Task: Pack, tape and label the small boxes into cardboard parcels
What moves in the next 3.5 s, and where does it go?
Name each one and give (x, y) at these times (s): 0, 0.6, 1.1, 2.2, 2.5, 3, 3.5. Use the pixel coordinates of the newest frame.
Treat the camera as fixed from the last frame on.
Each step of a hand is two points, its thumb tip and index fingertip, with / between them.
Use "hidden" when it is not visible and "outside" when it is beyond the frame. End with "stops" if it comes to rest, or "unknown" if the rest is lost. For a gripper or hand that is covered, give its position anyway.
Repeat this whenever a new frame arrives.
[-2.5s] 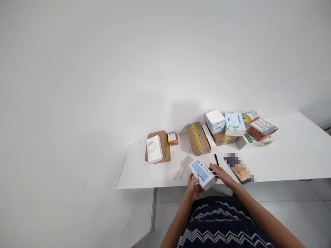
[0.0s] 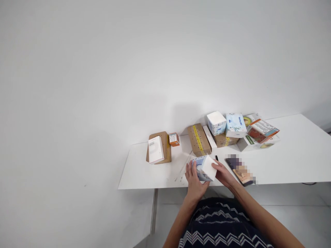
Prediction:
black pen: (217, 158) (219, 163) (217, 167) (210, 169) (209, 168) (209, 167) (222, 161)
left hand: (207, 180)/(195, 162) (204, 177)/(193, 163) (203, 178)/(193, 164) (203, 176)/(202, 167) stops
right hand: (212, 163)/(206, 159) (214, 165)/(214, 164) (217, 169)/(218, 171) (203, 165)/(203, 167) (202, 165)/(203, 167) (201, 165)/(203, 167) (216, 161)/(216, 165)

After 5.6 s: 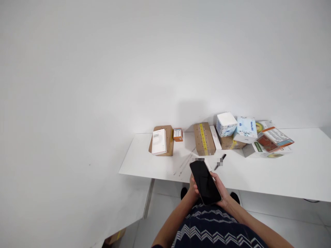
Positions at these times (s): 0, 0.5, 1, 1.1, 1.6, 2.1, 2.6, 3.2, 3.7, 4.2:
blue and white tissue pack: hidden hidden (200, 165) (202, 166) (202, 168) (200, 176) (206, 131) stops
smartphone with illustrated case: (205, 181) (204, 182) (217, 176) (226, 173) (237, 175) (239, 177) stops
small orange box: (178, 134) (178, 134) (178, 134) (178, 134) (178, 134) (178, 134) (178, 134) (178, 131) (194, 164) (205, 170)
right hand: (207, 172)/(195, 175) (207, 172)/(194, 174) (220, 168)/(210, 167) (230, 167)/(222, 165) (233, 176)/(236, 170) (211, 179)/(206, 167) (212, 142)/(213, 137) (219, 177)/(220, 177) (208, 177)/(210, 178) (211, 170)/(207, 172)

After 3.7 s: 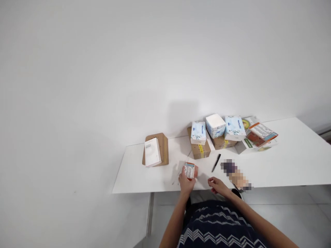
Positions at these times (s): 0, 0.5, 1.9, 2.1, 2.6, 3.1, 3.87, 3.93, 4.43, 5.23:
black pen: (216, 163) (216, 163) (216, 163) (216, 163) (216, 163) (216, 163) (216, 163) (216, 163) (216, 163) (222, 169)
small orange box: (190, 171) (202, 175) (203, 178) (203, 179) (202, 176) (204, 175) (203, 176) (203, 176) (201, 178) (205, 176)
right hand: (207, 182)/(209, 182) (208, 174)/(205, 176) (209, 180)/(204, 174) (208, 176)/(205, 173) (208, 172)/(206, 174) (209, 171)/(207, 173) (206, 172)/(203, 169) (206, 172)/(203, 169) (209, 171)/(208, 172) (215, 169)/(214, 171)

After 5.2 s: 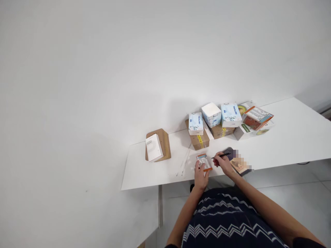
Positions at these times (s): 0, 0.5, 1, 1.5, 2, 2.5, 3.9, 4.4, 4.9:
black pen: (221, 156) (213, 161) (212, 161) (211, 161) (217, 155) (214, 148) stops
smartphone with illustrated case: (237, 161) (237, 161) (237, 161) (237, 161) (237, 161) (235, 158) (207, 177) (208, 175) (215, 165)
small orange box: (204, 163) (200, 160) (200, 160) (201, 160) (204, 163) (204, 162) (198, 157) stops
right hand: (214, 157)/(214, 158) (206, 159)/(206, 160) (205, 159)/(205, 161) (205, 159)/(205, 161) (216, 160)/(215, 159) (228, 160)/(233, 152) (208, 167)/(197, 170) (209, 165)/(197, 168) (215, 160)/(207, 159)

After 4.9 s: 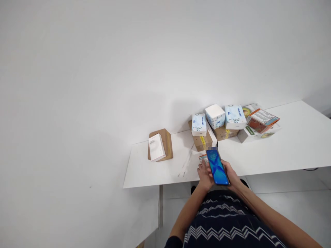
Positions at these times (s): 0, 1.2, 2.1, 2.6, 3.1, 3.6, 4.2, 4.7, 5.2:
smartphone with illustrated case: (218, 167) (240, 161) stops
small orange box: (203, 159) (188, 138) stops
flat white product box: (157, 147) (157, 147) (167, 152) (196, 174) (202, 165) (202, 164) stops
right hand: (218, 161)/(210, 160) (218, 168)/(216, 162) (217, 174)/(214, 172) (214, 161)/(210, 160) (218, 167)/(217, 167) (218, 170)/(215, 164) (218, 169)/(215, 162) (217, 164)/(215, 161) (218, 166)/(216, 161)

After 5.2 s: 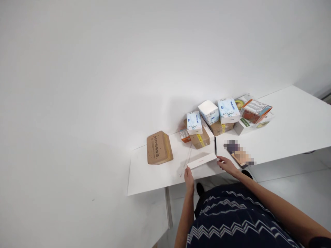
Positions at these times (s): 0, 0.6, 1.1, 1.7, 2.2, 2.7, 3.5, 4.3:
black pen: (215, 145) (215, 145) (215, 145) (215, 145) (215, 145) (216, 145) (222, 150) (212, 154)
left hand: (189, 167)/(190, 167) (195, 168)/(192, 165) (196, 171)/(193, 166) (194, 171)/(193, 165) unknown
right hand: (218, 162)/(215, 157) (218, 162)/(215, 157) (218, 165)/(215, 160) (217, 161)/(215, 156) (218, 160)/(215, 155) (215, 151)/(217, 150) (215, 150)/(214, 151) (206, 156)/(205, 157)

